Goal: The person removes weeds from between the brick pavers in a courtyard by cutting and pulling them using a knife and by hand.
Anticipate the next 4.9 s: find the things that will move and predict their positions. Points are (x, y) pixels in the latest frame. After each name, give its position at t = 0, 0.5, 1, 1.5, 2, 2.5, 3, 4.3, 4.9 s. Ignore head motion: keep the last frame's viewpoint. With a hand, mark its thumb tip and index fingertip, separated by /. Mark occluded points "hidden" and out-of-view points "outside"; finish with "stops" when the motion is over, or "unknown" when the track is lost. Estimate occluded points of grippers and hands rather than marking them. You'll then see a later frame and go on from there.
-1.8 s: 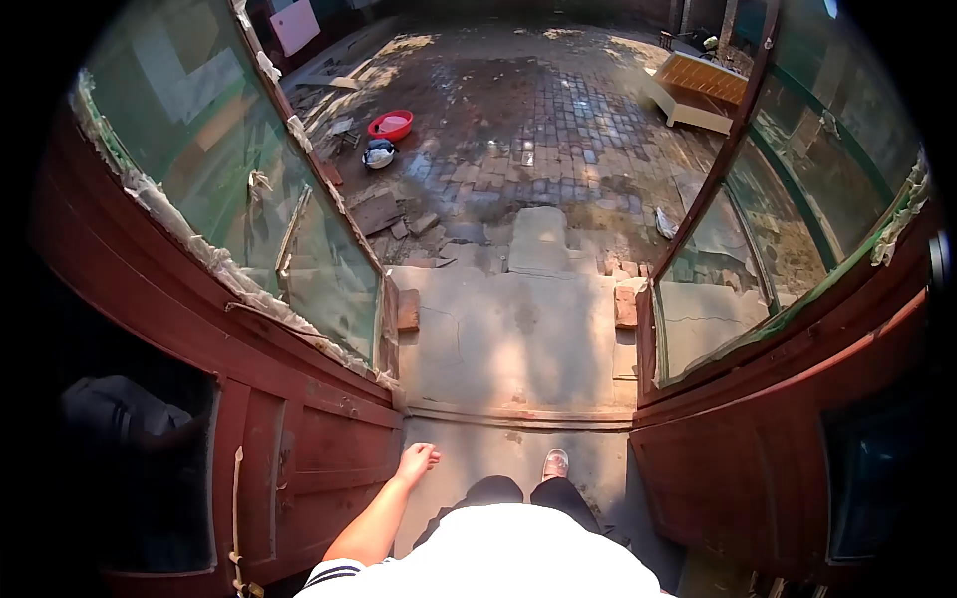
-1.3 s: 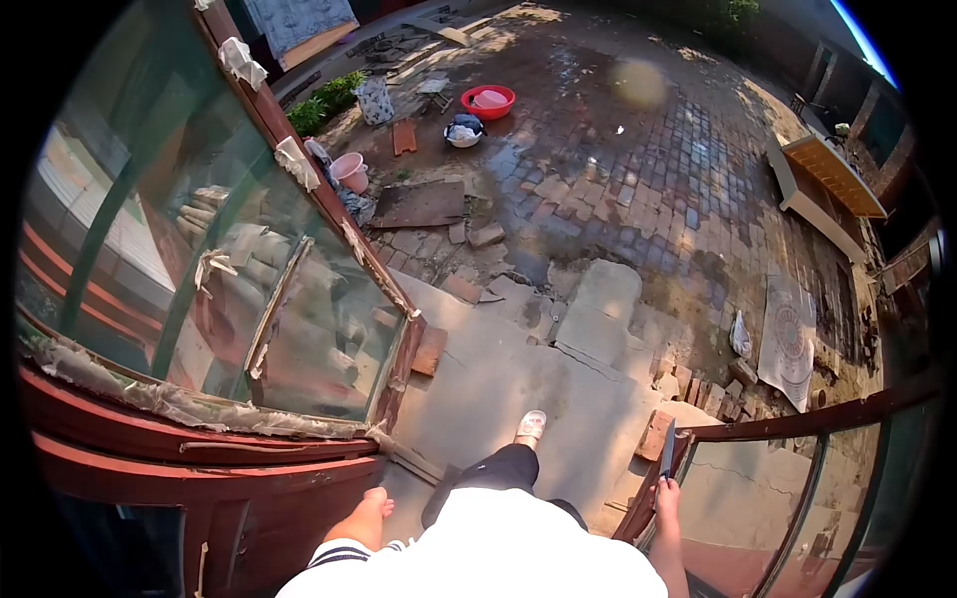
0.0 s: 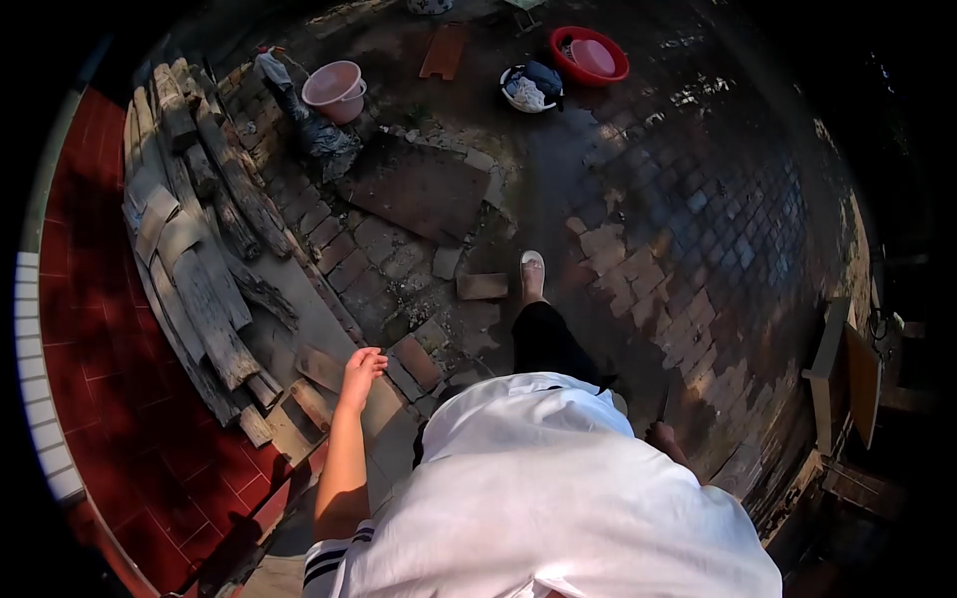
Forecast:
knife with black and white handle: (661, 416) (577, 36) (468, 0) (440, 5) (426, 21) (414, 77) (390, 83) (391, 72) (443, 43)
left hand: (371, 351)/(376, 351) (373, 240)/(377, 243) (278, 25)/(271, 24) (266, 35)/(268, 34) (362, 34)/(359, 35) (445, 83)/(447, 86) (451, 94)/(457, 95) (459, 100)/(465, 101) (434, 81)/(439, 86)
right hand: (648, 419)/(646, 424) (577, 44)/(580, 47) (466, 5)/(468, 5) (440, 6)/(442, 6) (432, 17)/(435, 20) (416, 75)/(415, 78) (392, 81)/(391, 83) (392, 70)/(392, 73) (443, 42)/(445, 43)

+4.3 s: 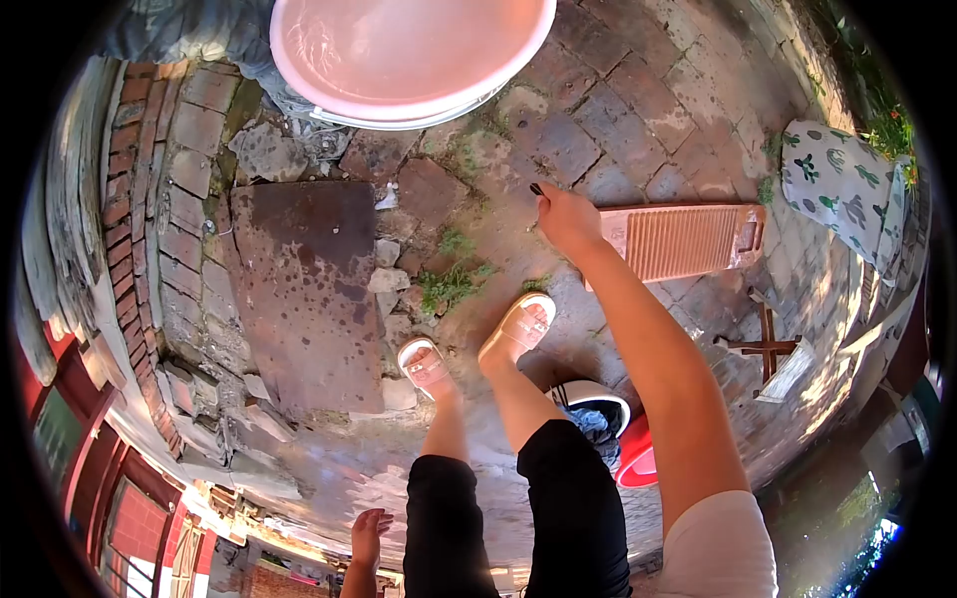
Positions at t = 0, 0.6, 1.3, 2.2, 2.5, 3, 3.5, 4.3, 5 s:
knife with black and white handle: (537, 190) (637, 374) (565, 568) (805, 311) (798, 238) (774, 213) (780, 212) (773, 203) (778, 212)
left hand: (375, 512)/(383, 512) (367, 520)/(371, 515) outside/(436, 596) (880, 339)/(874, 336) (833, 279)/(828, 279) (832, 244)/(828, 246) (805, 224)/(795, 225) (774, 205)/(774, 215) (776, 218)/(774, 229)
right hand: (541, 198)/(539, 189) (636, 380)/(638, 372) (570, 572)/(554, 568) (805, 324)/(797, 318) (800, 243)/(793, 240) (774, 216)/(770, 216) (785, 213)/(774, 208) (776, 204)/(767, 203) (778, 214)/(770, 213)

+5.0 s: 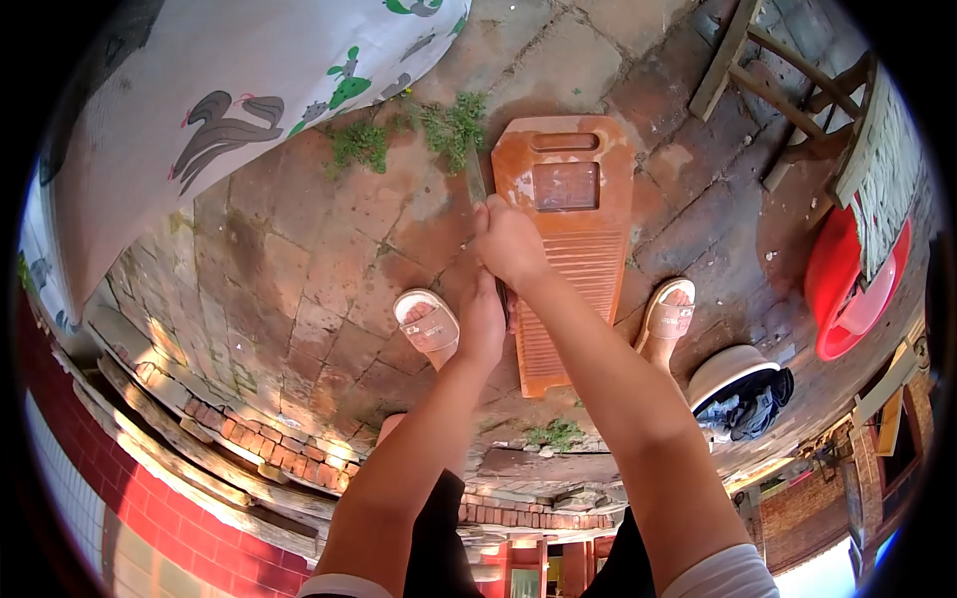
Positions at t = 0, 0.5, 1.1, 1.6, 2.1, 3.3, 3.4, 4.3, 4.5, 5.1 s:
knife with black and white handle: (478, 194) (494, 205) (488, 195) (495, 209) (489, 215) (477, 212) (479, 216) (484, 201) (480, 193) (489, 183)
green weed clump: (455, 129) (455, 129) (461, 130) (458, 125) (456, 133) (462, 142) (464, 156) (468, 145) stops
left hand: (488, 259)/(510, 285) (440, 125)/(444, 119) (430, 140)/(432, 133) (429, 145)/(429, 140) (438, 141)/(427, 146) (434, 139)/(432, 130) (463, 137)/(464, 123) (450, 134)/(448, 127) (453, 137)/(453, 129) (455, 129)/(449, 118)
right hand: (481, 208)/(488, 219) (495, 220)/(493, 205) (493, 210)/(494, 192) (492, 205)/(491, 189) (490, 209)/(478, 206) (486, 228)/(489, 211) (485, 231)/(488, 215) (491, 214)/(490, 207) (485, 219)/(485, 207) (498, 210)/(496, 202)

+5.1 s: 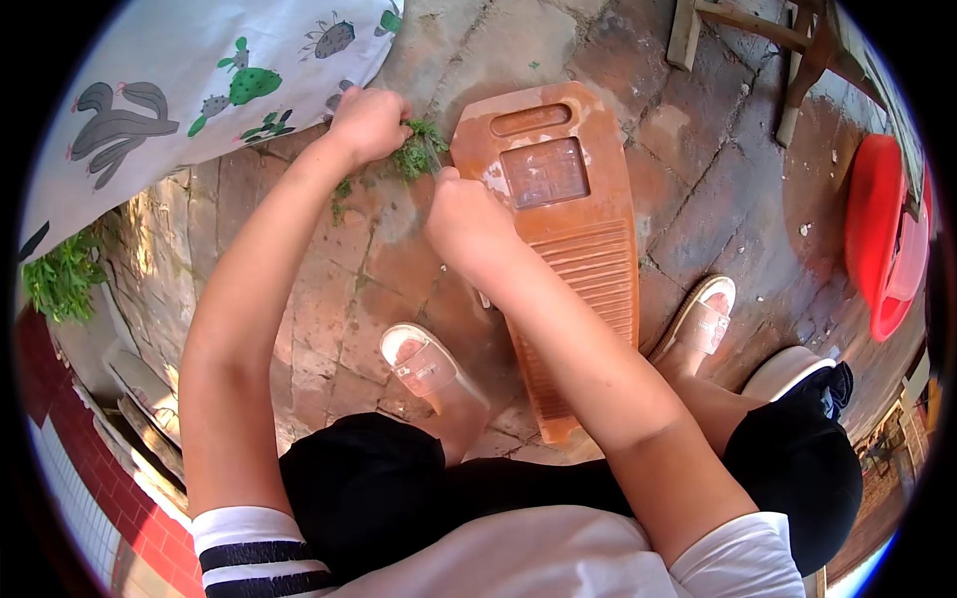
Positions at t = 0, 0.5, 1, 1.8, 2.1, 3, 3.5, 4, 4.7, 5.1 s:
knife with black and white handle: (440, 173) (445, 215) (456, 261) (480, 199) (474, 206) (443, 217) (453, 215) (431, 221) (444, 228) (460, 227)
left hand: (404, 129)/(398, 119) (433, 239)/(464, 255) (447, 240)/(450, 250) (405, 133)/(402, 112) (402, 141)/(395, 131) (394, 137)/(389, 137) (395, 130)/(390, 130) (403, 126)/(391, 131) (411, 125)/(394, 132) (403, 135)/(392, 139)
right hand: (453, 204)/(454, 196) (442, 195)/(451, 190) (424, 182)/(436, 184) (469, 169)/(473, 177) (462, 183)/(471, 191) (429, 189)/(437, 194) (437, 189)/(442, 197) (418, 182)/(413, 201) (426, 184)/(428, 201) (447, 197)/(448, 195)

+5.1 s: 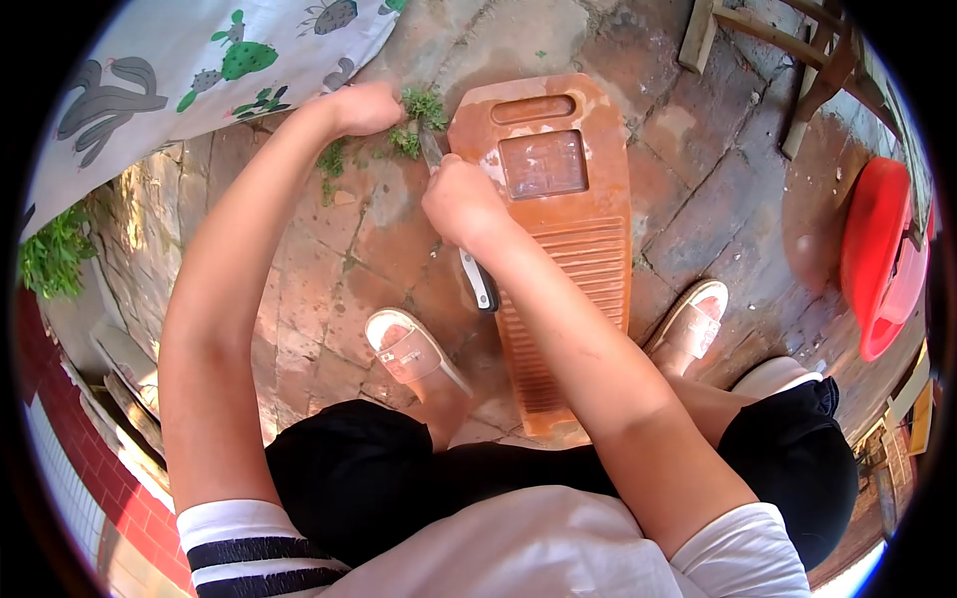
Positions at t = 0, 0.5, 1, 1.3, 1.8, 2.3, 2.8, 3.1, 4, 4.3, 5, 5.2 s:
knife with black and white handle: (453, 214) (443, 211) (456, 216) (452, 220) (447, 216) (482, 156) (445, 213) (445, 207) (413, 216) (414, 219) (396, 198) (364, 210)
left hand: (400, 116)/(389, 120) (394, 120)/(393, 119) (404, 114)/(394, 117) (416, 112)/(411, 102) (400, 121)/(410, 114) (403, 108)/(409, 102) (405, 107)/(410, 100) (404, 108)/(411, 99) (405, 112)/(407, 100) (403, 109)/(402, 101) (415, 97)/(410, 100) (414, 104)/(404, 102)
right hand: (441, 183)/(443, 181) (433, 179)/(438, 180) (439, 176)/(447, 186) (438, 189)/(443, 195) (433, 176)/(441, 181) (439, 145)/(446, 164) (418, 191)/(424, 203) (423, 164)/(424, 190) (404, 206)/(412, 200) (408, 225)/(413, 209) (381, 227)/(402, 201) (357, 206)/(365, 205)

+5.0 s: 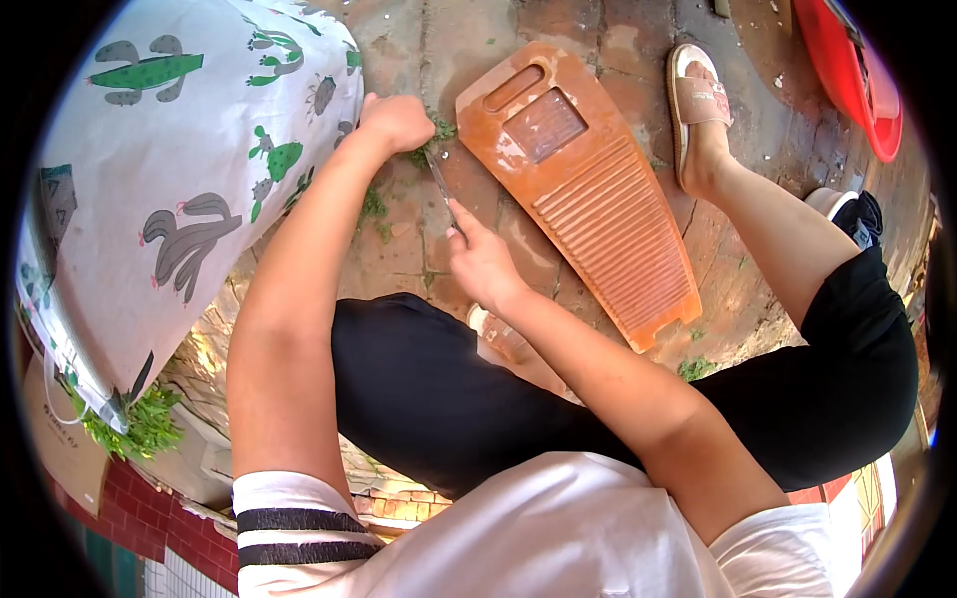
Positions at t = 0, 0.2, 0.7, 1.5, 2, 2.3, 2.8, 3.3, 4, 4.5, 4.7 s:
knife with black and white handle: (450, 206) (429, 227) (396, 252) (376, 183) (403, 223) (492, 82) (530, 70) (527, 75) (463, 139) (420, 199) (437, 214)
green weed clump: (435, 135) (441, 131) (417, 132) (417, 132) (417, 132) (417, 132) (434, 134) (438, 146) (429, 227) stops
left hand: (416, 125)/(411, 128) (420, 130)/(409, 132) (398, 256)/(383, 259) (374, 187)/(346, 194) (321, 182)/(324, 191) (437, 173)/(444, 158) (414, 145)/(407, 146) (433, 138)/(418, 146) (391, 229)/(388, 228) (337, 240)/(329, 216) (326, 243)/(317, 225)
right hand: (452, 233)/(455, 207) (425, 227)/(427, 224) (395, 215)/(392, 238) (371, 161)/(362, 175) (405, 174)/(396, 190) (478, 68)/(450, 80) (520, 58)/(499, 71) (515, 72)/(498, 84) (464, 152)/(472, 162) (425, 203)/(436, 193) (417, 214)/(426, 204)

